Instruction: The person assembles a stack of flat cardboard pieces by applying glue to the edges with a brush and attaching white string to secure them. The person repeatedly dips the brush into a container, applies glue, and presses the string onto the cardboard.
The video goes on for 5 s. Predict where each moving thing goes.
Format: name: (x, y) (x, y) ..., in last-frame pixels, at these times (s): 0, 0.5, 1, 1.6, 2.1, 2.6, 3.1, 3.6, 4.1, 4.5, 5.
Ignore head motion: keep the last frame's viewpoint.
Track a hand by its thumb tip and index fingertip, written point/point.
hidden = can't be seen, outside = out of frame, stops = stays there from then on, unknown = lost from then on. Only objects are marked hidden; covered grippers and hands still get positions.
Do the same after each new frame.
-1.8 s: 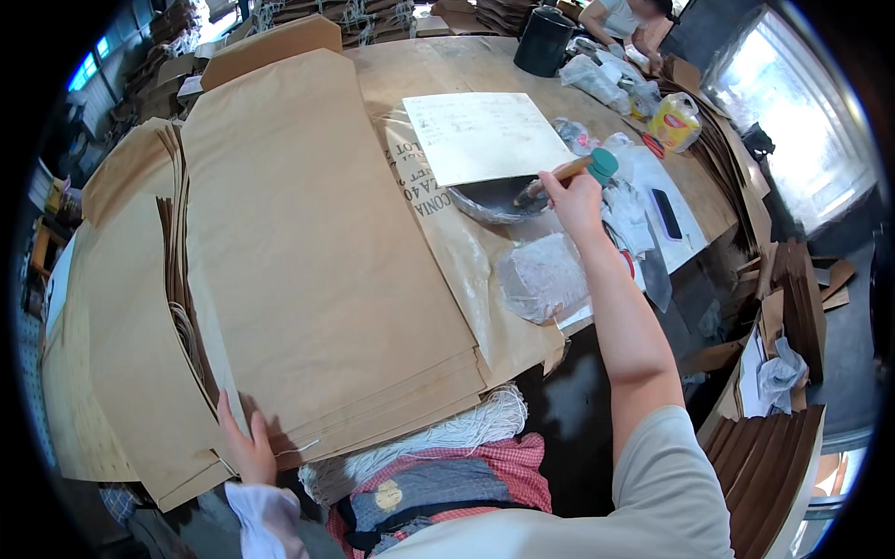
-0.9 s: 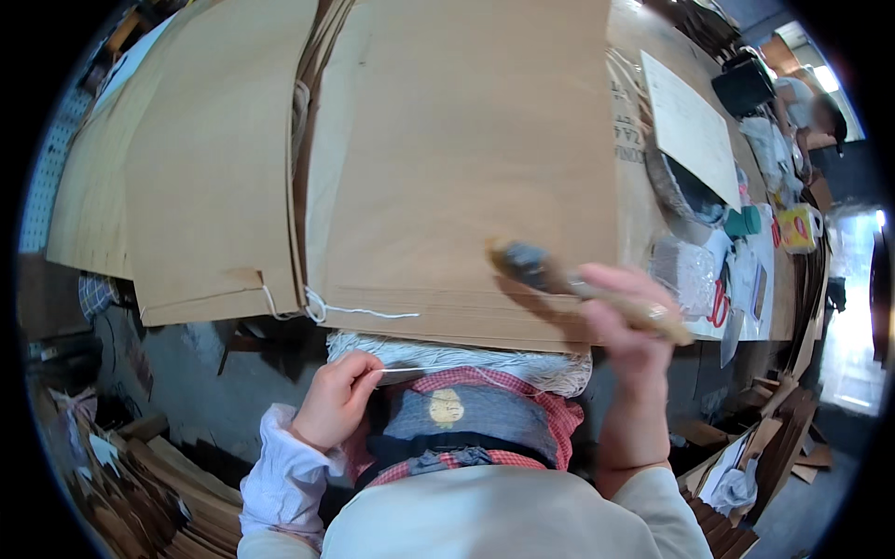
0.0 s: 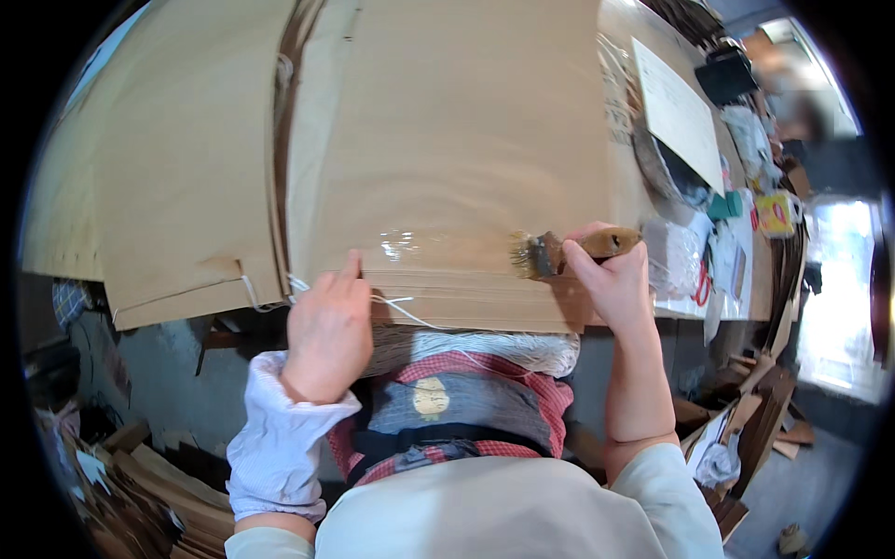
wooden-handled glue brush: (576, 249) (699, 249) (690, 277) stops
flat brown paper bag: (464, 112) (464, 112) (464, 112) (464, 112) (470, 87) (473, 81) (486, 87) (509, 79) (191, 86) (208, 111) (231, 46)
white string piece: (447, 342) (456, 342) (451, 431) (491, 243) (513, 246) hidden hidden hidden (361, 231) (273, 292) (257, 287)
left hand: (356, 307)/(355, 299) (351, 303)/(346, 302) (393, 423)/(385, 416) (345, 238)/(343, 231) (361, 259)/(386, 237) (365, 233)/(355, 225) (394, 274)/(348, 211) (340, 243)/(315, 218) (111, 295)/(120, 302) (108, 275)/(97, 279) (408, 360)/(411, 350)
right hand: (569, 245)/(572, 244) (693, 252)/(692, 239) (515, 409)/(507, 393) (584, 254)/(588, 252) (582, 251)/(599, 253) (565, 241)/(574, 238) (550, 259)/(590, 227) (624, 281)/(620, 248) (376, 231)/(370, 203) (352, 350)/(330, 308) (686, 296)/(689, 279)

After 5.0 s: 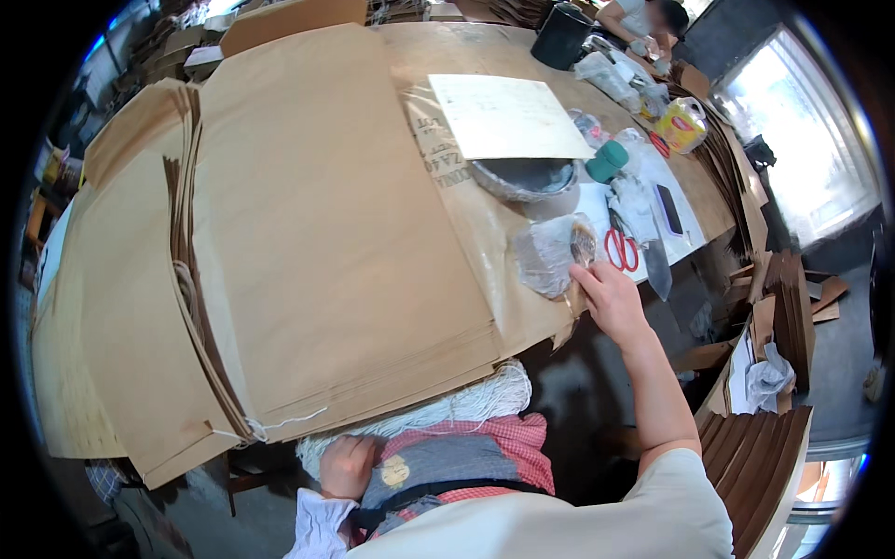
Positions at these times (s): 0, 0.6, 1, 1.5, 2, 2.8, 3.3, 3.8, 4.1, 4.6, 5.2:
wooden-handled glue brush: (582, 266) (575, 162) (561, 181) (328, 371) (429, 320) (580, 257) stops
flat brown paper bag: (322, 210) (322, 210) (322, 210) (322, 210) (322, 210) (322, 210) (322, 210) (322, 210) (321, 226) (317, 224) (312, 227)
white string piece: hidden hidden hidden (343, 429) (362, 432) (387, 460) (377, 354) (383, 335) (373, 340) hidden hidden
left hand: (369, 451)/(367, 442) (352, 455)/(350, 458) (337, 463)/(336, 456) (303, 440)/(300, 430) (304, 434)/(300, 425) (326, 496)/(327, 495) (264, 402)/(260, 396) (279, 384)/(281, 371) (297, 395)/(299, 373) (298, 382)/(288, 377) (284, 369)/(280, 370)
right hand: (590, 279)/(583, 262) (568, 150)/(574, 163) (568, 171)/(575, 178) (327, 381)/(316, 369) (418, 322)/(424, 319) (540, 329)/(529, 304) (494, 318)/(490, 316) (475, 314)/(490, 307) (461, 308)/(460, 301) (443, 301)/(453, 300) (443, 300)/(456, 300)

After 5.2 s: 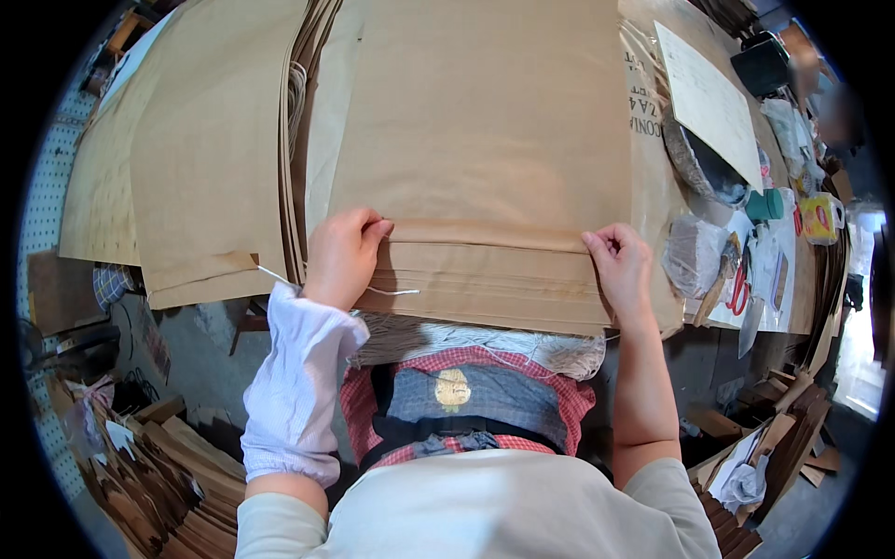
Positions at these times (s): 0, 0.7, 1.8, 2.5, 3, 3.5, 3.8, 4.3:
wooden-handled glue brush: (719, 277) (719, 277) (719, 277) (719, 277) (719, 277) (719, 277) (719, 277) (774, 250)
flat brown paper bag: (482, 91) (504, 79) (463, 32) (445, 1) (262, 62) (196, 121) (203, 144) (203, 144)
white string piece: hidden (615, 257) hidden hidden hidden (296, 245) (272, 280) (272, 280)
left hand: (381, 225)/(375, 224) (387, 253)/(353, 201) (380, 228)/(375, 243) (367, 232)/(370, 234) (188, 256)/(195, 257) (148, 267)/(148, 265) (343, 302)/(338, 261) (483, 304)/(488, 248)
right hand: (587, 237)/(598, 244) (585, 258)/(627, 232) (515, 244)/(511, 223) (468, 249)/(467, 216) (446, 182)/(431, 164) (292, 245)/(296, 240) (559, 306)/(552, 288) (766, 241)/(769, 243)

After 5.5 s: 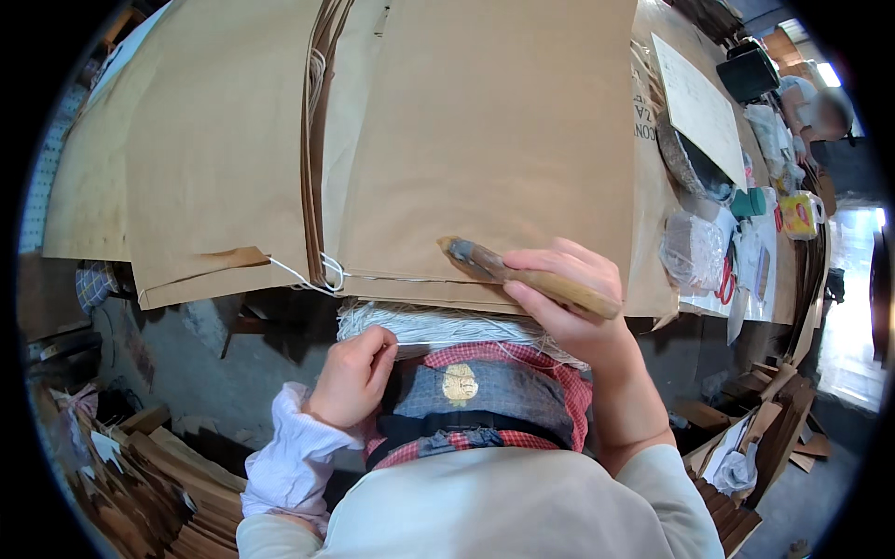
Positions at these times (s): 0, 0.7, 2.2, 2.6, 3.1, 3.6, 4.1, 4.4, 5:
wooden-handled glue brush: (529, 277) (593, 264) (709, 278) stops
flat brown paper bag: (496, 112) (496, 112) (496, 112) (514, 107) (510, 99) (518, 95) (514, 92) (339, 67) (229, 111)
white string piece: (441, 344) (483, 334) (546, 261) (558, 264) (597, 270) (631, 275) (653, 325) (504, 275) (296, 272)
left hand: (392, 349)/(389, 344) (396, 310)/(400, 294) (389, 237)/(387, 229) (393, 267)/(418, 246) (392, 229)/(386, 222) (414, 254)/(377, 198) (376, 249)/(366, 257) (202, 272)/(206, 280) (128, 258)/(121, 260)
right hand: (517, 285)/(517, 264) (581, 260)/(583, 260) (609, 270)/(615, 268) (603, 278)/(614, 267) (592, 252)/(600, 244) (592, 268)/(628, 246) (641, 293)/(639, 260) (509, 241)/(509, 205) (528, 328)/(512, 310)

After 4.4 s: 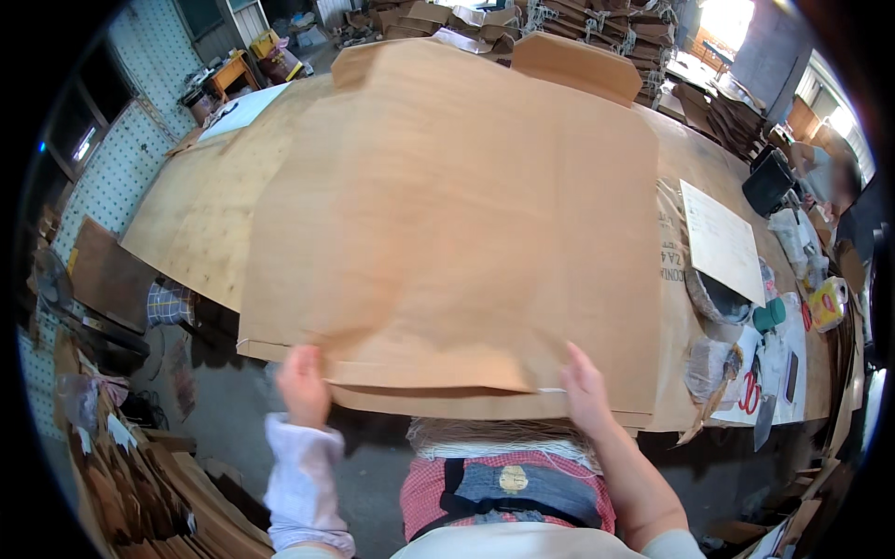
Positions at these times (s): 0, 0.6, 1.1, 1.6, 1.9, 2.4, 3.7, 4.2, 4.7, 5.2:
wooden-handled glue brush: (720, 384) (720, 384) (736, 396) (541, 369) (619, 380) (738, 362) (723, 377) stops
flat brown paper bag: (445, 224) (345, 227) (365, 232) stops
flat brown paper bag: (608, 252) (608, 252) (608, 252) (608, 252) (608, 252) (608, 252) (572, 265) (565, 258) (576, 262) (586, 264)
white string piece: (551, 390) (404, 368) stops
white string piece: hidden hidden hidden (511, 430) (528, 434) (536, 435) (577, 384) hidden hidden hidden
left hand: (312, 349)/(311, 356) (228, 309)/(220, 307) (484, 449)/(489, 443) (455, 424)/(459, 418) (465, 413)/(471, 402) (462, 409)/(461, 407) (460, 380)/(477, 369) (471, 362)/(464, 355) (501, 395)/(472, 338) (464, 368)/(441, 356)
right hand: (557, 371)/(558, 343) (566, 435)/(555, 421) (734, 396)/(738, 387) (528, 359)/(529, 365) (610, 365)/(616, 377) (734, 362)/(731, 354) (634, 399)/(642, 389) (621, 382)/(626, 375) (596, 399)/(629, 366) (671, 411)/(672, 383)

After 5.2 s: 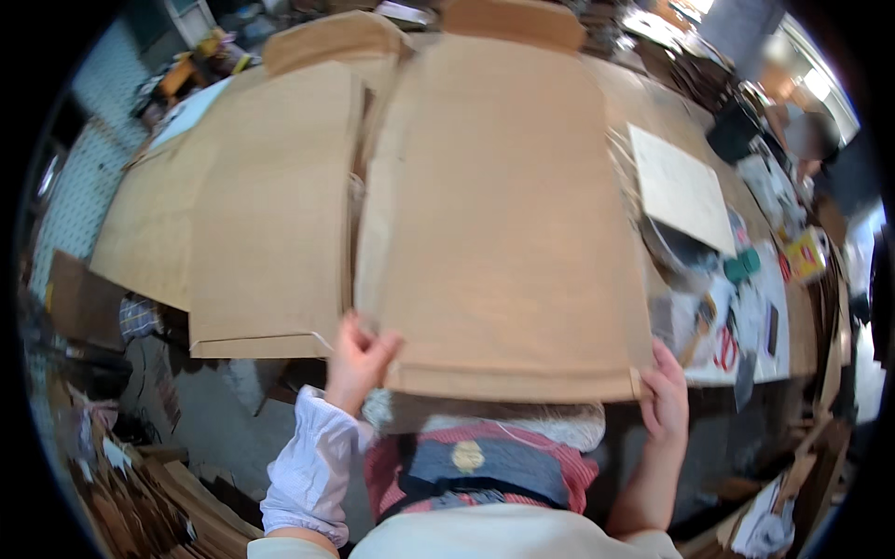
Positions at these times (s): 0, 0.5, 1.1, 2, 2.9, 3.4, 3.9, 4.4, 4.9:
wooden-handled glue brush: (698, 328) (698, 328) (694, 318) (722, 245) (475, 338) (553, 332) (678, 314) (690, 328) (690, 328)
flat brown paper bag: (510, 210) (274, 198) (275, 219) stops
white string piece: hidden (402, 340) (324, 343) stops
white string piece: hidden hidden hidden hidden (436, 393) (463, 396) (476, 405) (448, 436) (514, 334)
left hand: (396, 337)/(375, 327) (196, 329)/(201, 338) (305, 338)/(292, 314) (430, 418)/(430, 411) (399, 399)/(399, 388) (402, 385)/(406, 367) (395, 378)/(396, 368) (369, 417)/(364, 417) (399, 329)/(399, 323)
right hand: (636, 369)/(636, 337) (415, 319)/(416, 292) (662, 350)/(661, 327) (722, 229)/(723, 247) (468, 346)/(465, 330) (536, 331)/(541, 331) (677, 314)/(675, 305) (530, 449)/(517, 440) (601, 339)/(606, 336)

